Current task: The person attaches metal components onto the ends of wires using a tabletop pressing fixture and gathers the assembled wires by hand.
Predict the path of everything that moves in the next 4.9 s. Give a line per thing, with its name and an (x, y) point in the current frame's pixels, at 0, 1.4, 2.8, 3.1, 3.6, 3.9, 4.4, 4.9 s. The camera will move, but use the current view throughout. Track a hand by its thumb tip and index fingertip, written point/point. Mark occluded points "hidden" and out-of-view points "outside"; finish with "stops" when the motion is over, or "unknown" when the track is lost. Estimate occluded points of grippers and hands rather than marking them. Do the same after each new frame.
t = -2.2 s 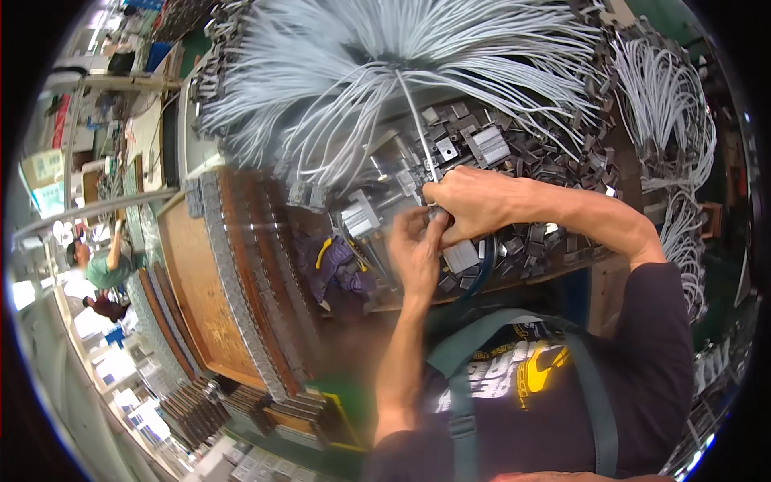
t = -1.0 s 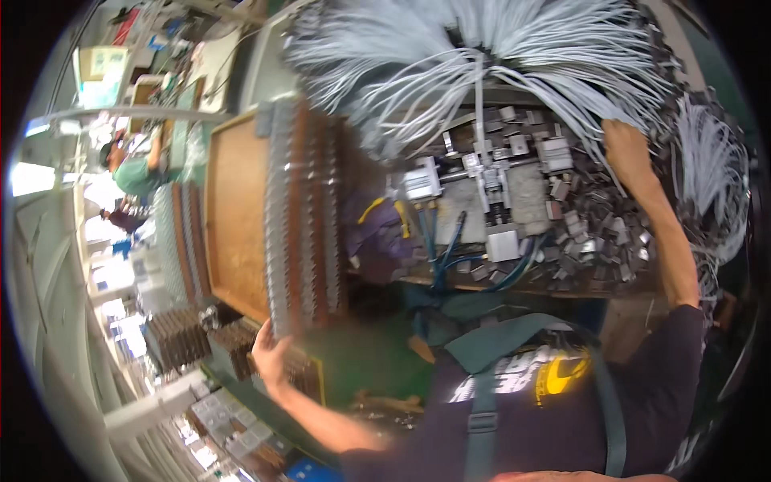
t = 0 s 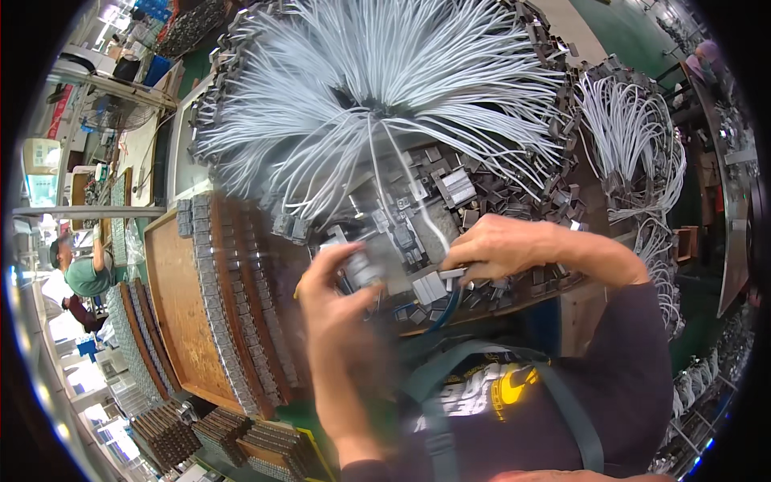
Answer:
white wire with metal end: (413, 187) (400, 173) (393, 174) (405, 165) (387, 162) (393, 159) stops
small gray metal component: (360, 270) (394, 278) (395, 259) (404, 237) (394, 226) (400, 232) (400, 232) hidden
small gray metal component: hidden hidden hidden hidden hidden (243, 407) (234, 423) (406, 247)
left hand: (375, 287)/(352, 246) (414, 297)/(399, 259) (400, 262)/(385, 256) (327, 283)/(306, 269) (216, 407)/(210, 407) (239, 414)/(222, 401) (242, 422)/(220, 412) (414, 265)/(400, 226)
right hand: (467, 282)/(460, 266) (420, 285)/(411, 264) (407, 283)/(408, 247) (416, 248)/(416, 221) (414, 225)/(406, 201) (502, 162)/(505, 150) (479, 266)/(463, 249) (493, 263)/(459, 255)

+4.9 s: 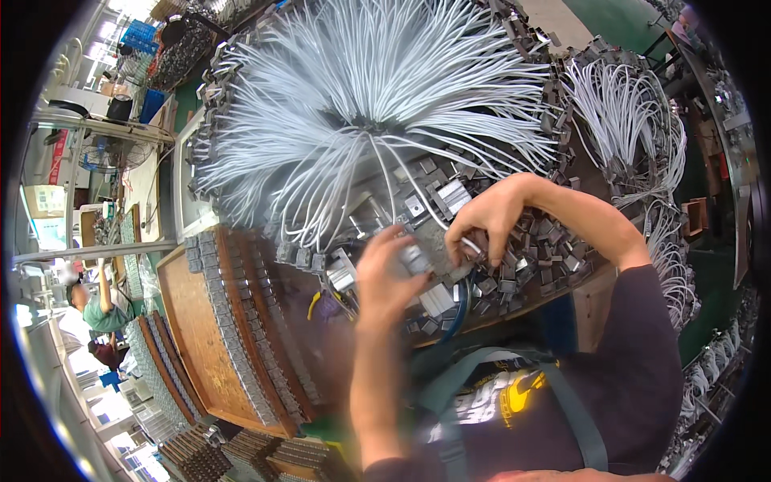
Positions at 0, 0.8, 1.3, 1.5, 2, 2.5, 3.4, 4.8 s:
white wire with metal end: (418, 193) (400, 191) (402, 196) (399, 196) (390, 195) (401, 187) (380, 177) (380, 177)
small gray metal component: (413, 259) (409, 284) (407, 289) (409, 292) (404, 293) (406, 265) (401, 243) (401, 243)
left hand: (421, 278)/(404, 241) (427, 300)/(407, 267) (420, 305)/(409, 269) (423, 314)/(414, 279) (422, 304)/(402, 283) (410, 264)/(401, 261) (254, 421)/(251, 419) (273, 419)/(252, 407)
right hand: (498, 269)/(464, 263) (431, 282)/(406, 264) (432, 287)/(406, 268) (432, 289)/(404, 271) (410, 278)/(409, 263) (418, 294)/(421, 253) (496, 176)/(497, 165) (486, 193)/(490, 180)

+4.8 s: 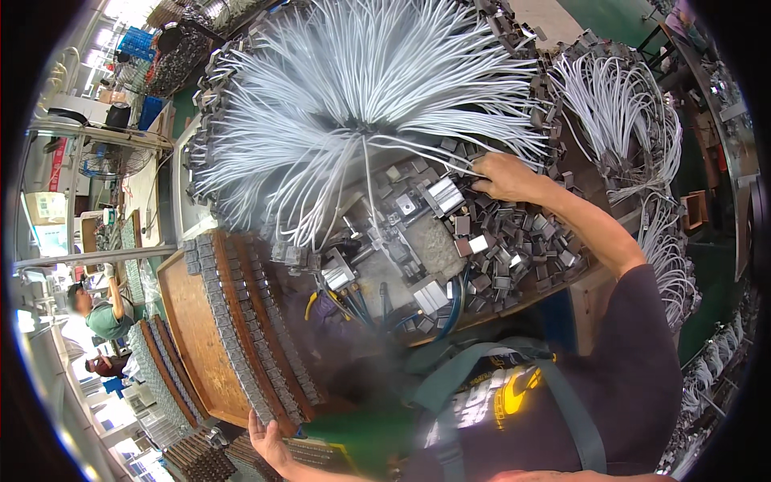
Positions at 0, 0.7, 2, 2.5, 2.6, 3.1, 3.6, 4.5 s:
white wire with metal end: (424, 153) (414, 180) (400, 197) (398, 200) (396, 197) (392, 198) (396, 193) (373, 180)
small gray metal component: (264, 417) (243, 423) (408, 286) (407, 293) (410, 295) (409, 299) (409, 274) (384, 243)
left hand: (272, 421)/(251, 410) (258, 428)/(222, 406) (427, 306)/(413, 270) (424, 314)/(410, 277) (424, 315)/(411, 280) (418, 307)/(400, 289) (414, 284)/(405, 274) (398, 247)/(376, 242)
right hand: (477, 191)/(480, 177) (476, 266)/(461, 251) (430, 288)/(409, 265) (428, 293)/(403, 267) (427, 294)/(401, 268) (414, 274)/(412, 272) (419, 291)/(422, 264) (407, 253)/(400, 232)

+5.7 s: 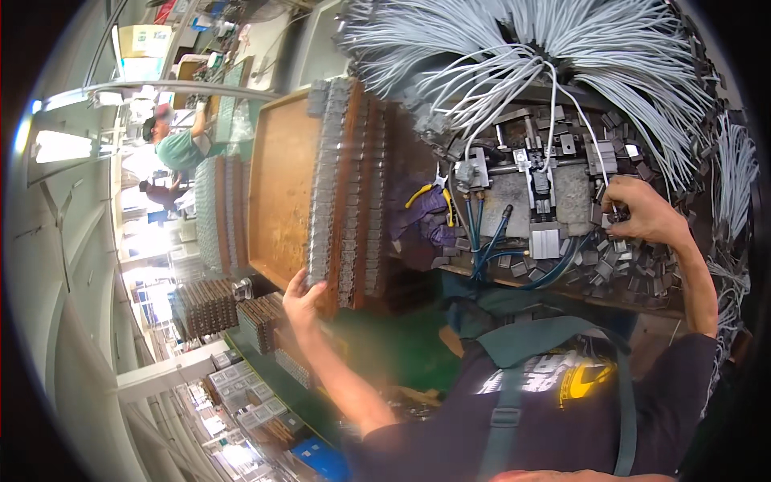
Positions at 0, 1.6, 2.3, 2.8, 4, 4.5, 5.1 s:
white wire with metal end: (589, 130) (565, 123) (561, 123) (546, 117) (551, 109) (546, 109) (549, 104)
small gray metal component: (316, 277) (527, 206) (525, 210) (519, 207) (533, 179) (528, 173) (538, 158)
left hand: (319, 285)/(302, 270) (536, 229)/(529, 192) (531, 234)/(533, 193) (532, 222)/(516, 189) (538, 185)/(517, 157) (532, 181)/(516, 152) (539, 163)/(526, 139)
right hand: (613, 235)/(610, 210) (556, 214)/(546, 189) (550, 213)/(538, 189) (544, 196)/(541, 184) (547, 196)/(549, 172) (540, 190)/(541, 170) (577, 165)/(569, 121)

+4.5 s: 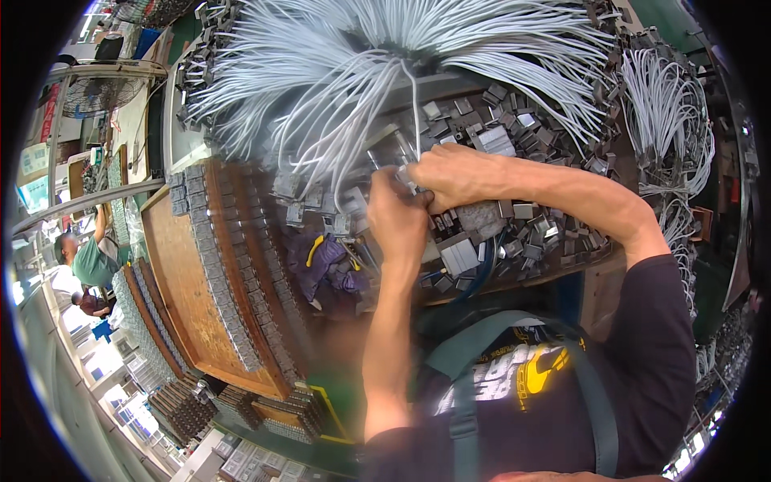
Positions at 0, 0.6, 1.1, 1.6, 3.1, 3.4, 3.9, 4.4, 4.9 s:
small gray metal component: (417, 190) (422, 174) (415, 165) hidden hidden hidden hidden hidden hidden
bundle of white wires with gray ends: (337, 120) (337, 120) (337, 120) (329, 118) (320, 158) (324, 263) (669, 383) (701, 253) (683, 253)
left hand: (424, 197)/(397, 173) (425, 178)/(403, 159) (417, 164)/(402, 144) (356, 152)/(322, 120) (294, 227)/(280, 207) (300, 328)/(284, 304) (615, 352)/(640, 337) (677, 299)/(698, 306) (531, 297)/(543, 284)
right hand: (436, 202)/(430, 181) (468, 168)/(446, 123) (403, 74)/(347, 45) (384, 90)/(370, 76) (443, 59)/(421, 7) (435, 77)/(433, 39) (635, 391)/(656, 361) (665, 286)/(683, 287) (635, 258)/(657, 251)

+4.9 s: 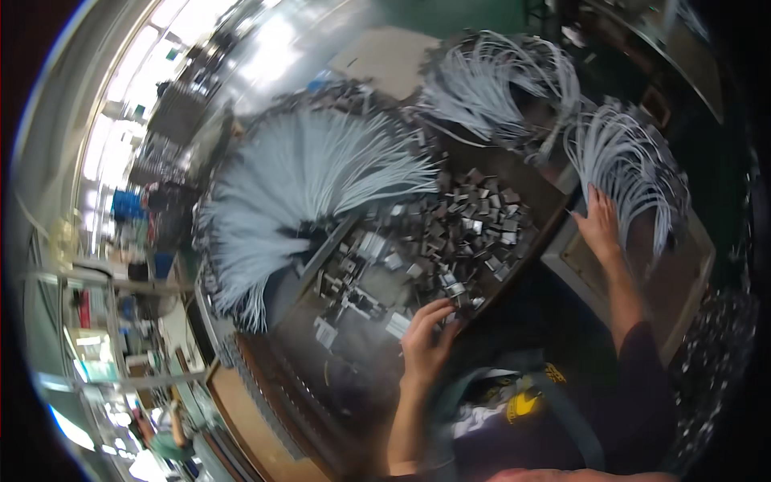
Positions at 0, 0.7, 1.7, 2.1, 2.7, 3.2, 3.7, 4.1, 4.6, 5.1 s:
small bunch of white wires: hidden (292, 184) (262, 230) (245, 246) (390, 230) (372, 229) stops
thick bunch of white wires: hidden hidden hidden hidden (241, 205) (241, 205) (240, 199) (227, 202) (250, 187) (250, 188)
left hand: (455, 324)/(449, 309) (382, 355)/(375, 351) (361, 341)/(353, 338) (362, 344)/(350, 338) (379, 318)/(378, 295) (392, 318)/(385, 300) (371, 332)/(362, 317) stops
right hand: (578, 210)/(588, 182) (323, 212)/(311, 207) (286, 252)/(288, 242) (264, 253)/(259, 239) (370, 228)/(365, 229) (267, 213)/(270, 192) (259, 191)/(261, 177) (249, 200)/(247, 181) (270, 187)/(266, 159) (270, 188)/(257, 165)

